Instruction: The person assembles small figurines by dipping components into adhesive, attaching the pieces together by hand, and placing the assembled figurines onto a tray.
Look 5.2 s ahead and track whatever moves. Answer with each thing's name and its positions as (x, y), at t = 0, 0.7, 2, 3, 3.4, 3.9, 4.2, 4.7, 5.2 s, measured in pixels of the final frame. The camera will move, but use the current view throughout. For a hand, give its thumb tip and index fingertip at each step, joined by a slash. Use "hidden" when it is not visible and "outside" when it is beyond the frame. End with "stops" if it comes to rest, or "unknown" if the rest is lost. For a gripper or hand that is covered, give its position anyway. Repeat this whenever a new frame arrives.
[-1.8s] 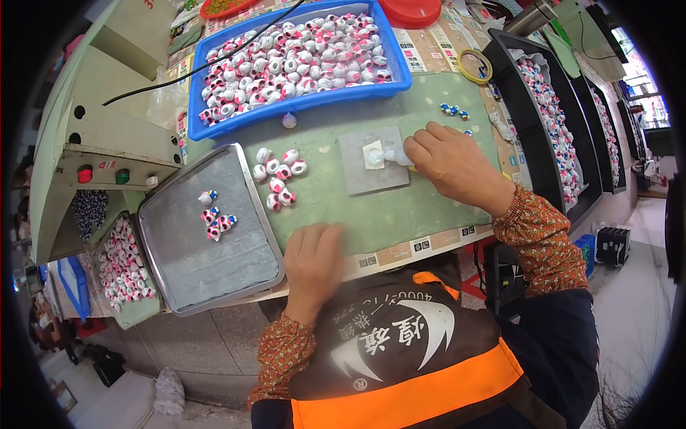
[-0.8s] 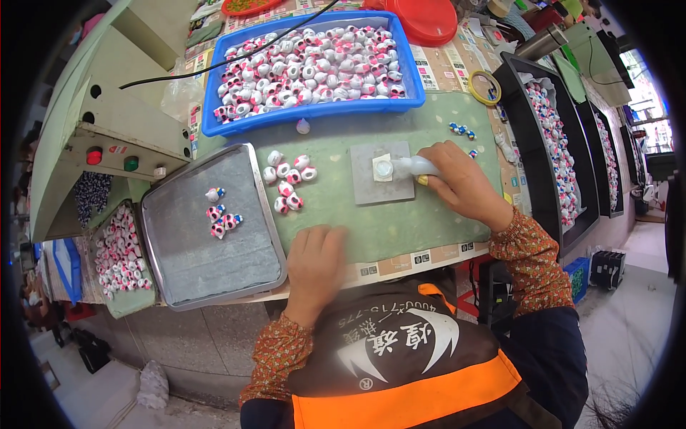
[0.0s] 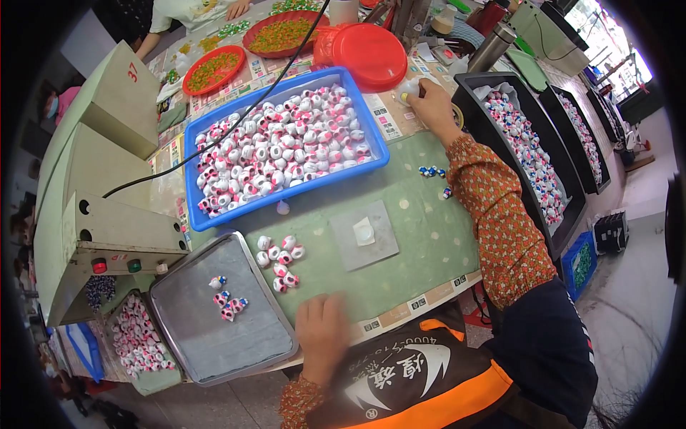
white and pink figurine head: (290, 280) (290, 280) (302, 274) (318, 298) (332, 300) (337, 291) (338, 292) (341, 297) (343, 300)
small blue figurine body: (423, 171) (423, 171) (411, 232) (390, 235) (363, 235) (363, 237) (349, 290) (347, 299) (349, 300)
left hand: (337, 307)/(339, 295) (336, 311)/(342, 298) (305, 278)/(294, 268) (314, 299)/(323, 284) (323, 297)/(347, 289) (322, 287)/(347, 276) (320, 290)/(343, 279) (330, 298)/(343, 286) (328, 296)/(347, 293)
right hand: (406, 97)/(415, 88) (432, 172)/(432, 162) (421, 233)/(416, 222) (406, 231)/(400, 221) (385, 227)/(372, 221) (384, 230)/(374, 221) (367, 291)/(359, 276) (365, 301)/(358, 291) (361, 298)/(362, 293)

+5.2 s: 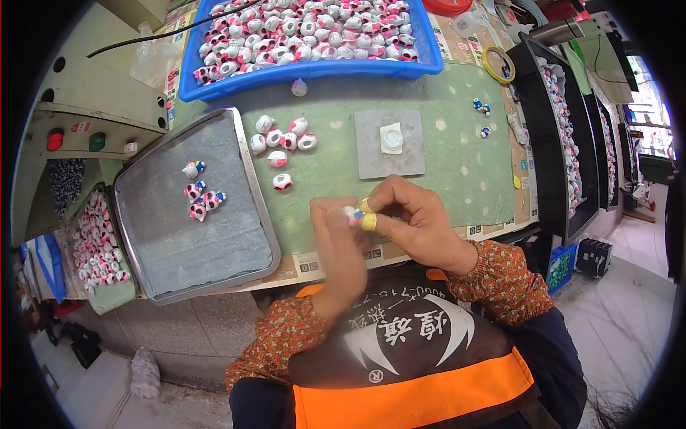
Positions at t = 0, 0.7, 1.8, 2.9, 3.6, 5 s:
white and pink figurine head: (307, 142) (307, 142) (306, 142) (313, 205) (333, 203) (347, 226)
small blue figurine body: (477, 104) (477, 104) (449, 127) (392, 140) (371, 184) (356, 228)
left hand: (329, 207)/(351, 209) (317, 198)/(337, 200) (297, 153)/(298, 137) (322, 208)/(321, 189) (318, 199)/(340, 185) (330, 224)/(345, 218)
right hand: (370, 218)/(372, 213) (359, 225)/(366, 202) (456, 132)/(454, 119) (411, 142)/(400, 132) (385, 192)/(384, 179) (366, 236)/(368, 226)

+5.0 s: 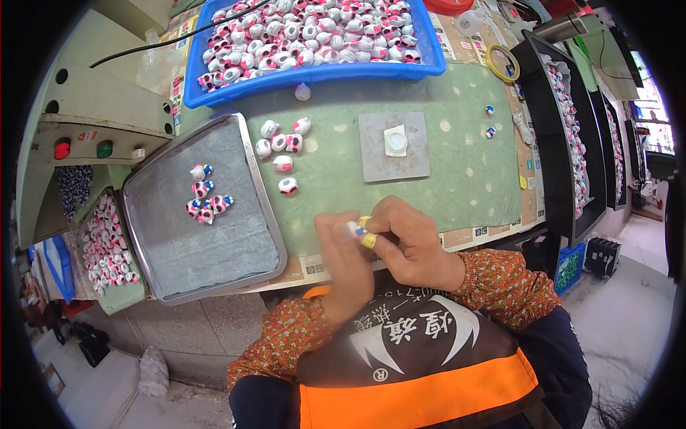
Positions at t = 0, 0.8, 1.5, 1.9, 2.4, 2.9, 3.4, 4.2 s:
white and pink figurine head: (353, 228) (188, 205) hidden hidden hidden hidden hidden hidden
white and pink figurine head: (283, 163) (283, 163) (285, 162) (275, 161) (328, 202) (348, 207) (349, 207) (350, 221)
small blue figurine body: (361, 231) (196, 210) hidden hidden hidden hidden hidden hidden
small blue figurine body: (489, 110) (489, 111) (471, 118) (450, 142) (409, 145) (404, 138) (369, 209) (358, 223)
left hand: (336, 227)/(352, 220) (171, 201)/(186, 198) (281, 171)/(276, 155) (278, 164)/(265, 155) (321, 203)/(339, 187) (332, 199)/(359, 191) (327, 201)/(353, 195) (335, 222)/(353, 209)
right hand: (372, 239)/(374, 229) (492, 111)/(494, 109) (477, 124)/(476, 109) (460, 146)/(455, 133) (422, 148)/(416, 135) (421, 143)/(412, 131) (385, 214)/(379, 197) (363, 230)/(366, 222)

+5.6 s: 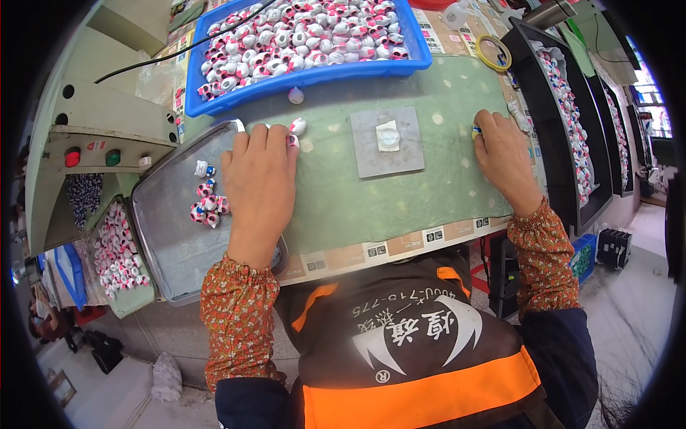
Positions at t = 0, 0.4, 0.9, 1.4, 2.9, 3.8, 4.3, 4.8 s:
white and pink figurine head: (292, 140) (290, 146) (289, 153) (339, 199) (343, 216) (185, 201) hidden hidden
small blue figurine body: (476, 132) (425, 135) (387, 135) (386, 145) (356, 218) hidden hidden hidden
left hand: (292, 152)/(282, 140) (302, 154)/(294, 137) (297, 162)/(294, 137) (318, 190)/(351, 184) (343, 226)/(334, 193) (177, 209)/(173, 196) (172, 209)/(166, 195) (177, 216)/(159, 200)
right hand: (482, 136)/(483, 126) (434, 144)/(433, 131) (406, 137)/(397, 128) (401, 149)/(398, 137) (370, 224)/(370, 204) (569, 115)/(579, 105) (567, 141)/(577, 128) (551, 135)/(558, 117)

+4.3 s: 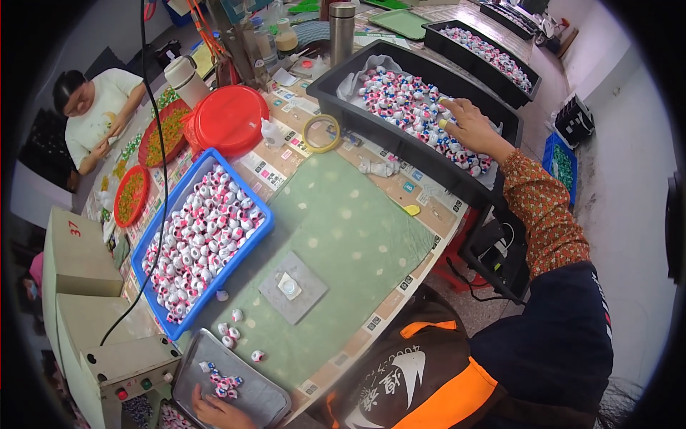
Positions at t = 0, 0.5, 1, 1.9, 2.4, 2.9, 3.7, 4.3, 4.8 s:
handful of small blue figurine bodies: hidden hidden hidden hidden hidden hidden hidden (151, 395) (238, 365)
left hand: (205, 397)/(196, 389) (210, 401)/(192, 397) (218, 404)/(211, 393) (228, 410)/(219, 401) (144, 357)/(127, 357) (208, 386)/(181, 388) outside (132, 391)/(132, 384) (218, 341)/(224, 335)
right hand: (442, 125)/(442, 102) (427, 134)/(422, 110) (359, 179)/(328, 152) (209, 353)/(177, 346) (260, 401)/(231, 406) (286, 399)/(265, 403) (306, 388)/(288, 392) (324, 370)/(299, 374) (363, 269)/(339, 266)

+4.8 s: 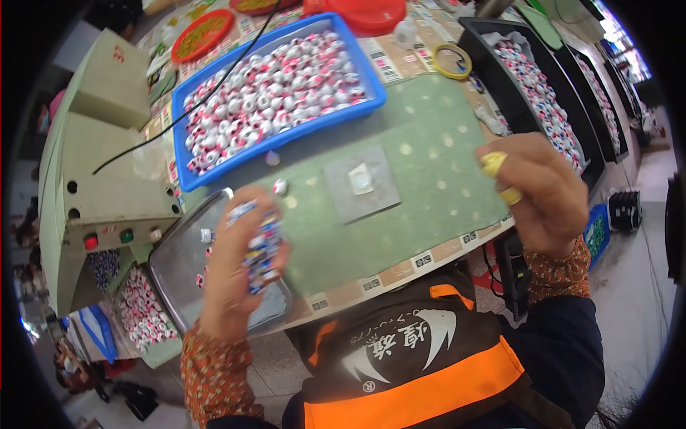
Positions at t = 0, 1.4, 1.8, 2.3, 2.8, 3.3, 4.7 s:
white and pink figurine head: (262, 208) (262, 208) (262, 208) (266, 208) (260, 225) (332, 245) (348, 244)
handful of small blue figurine bodies: (260, 247) (424, 122) stops
small blue figurine body: hidden hidden hidden hidden (424, 194) (405, 207) (386, 176)
left hand: (255, 204)/(264, 201) (277, 253)/(288, 242) (241, 248)/(248, 236) (270, 208)/(255, 203) (254, 223)/(256, 216) (324, 253)/(330, 224) (340, 245)/(355, 233)
right hand: (498, 191)/(487, 173) (449, 140)/(442, 131) (453, 144)/(446, 133) (451, 181)/(439, 166) (442, 205)/(438, 185) (421, 214)/(410, 203) (397, 178)/(390, 166)

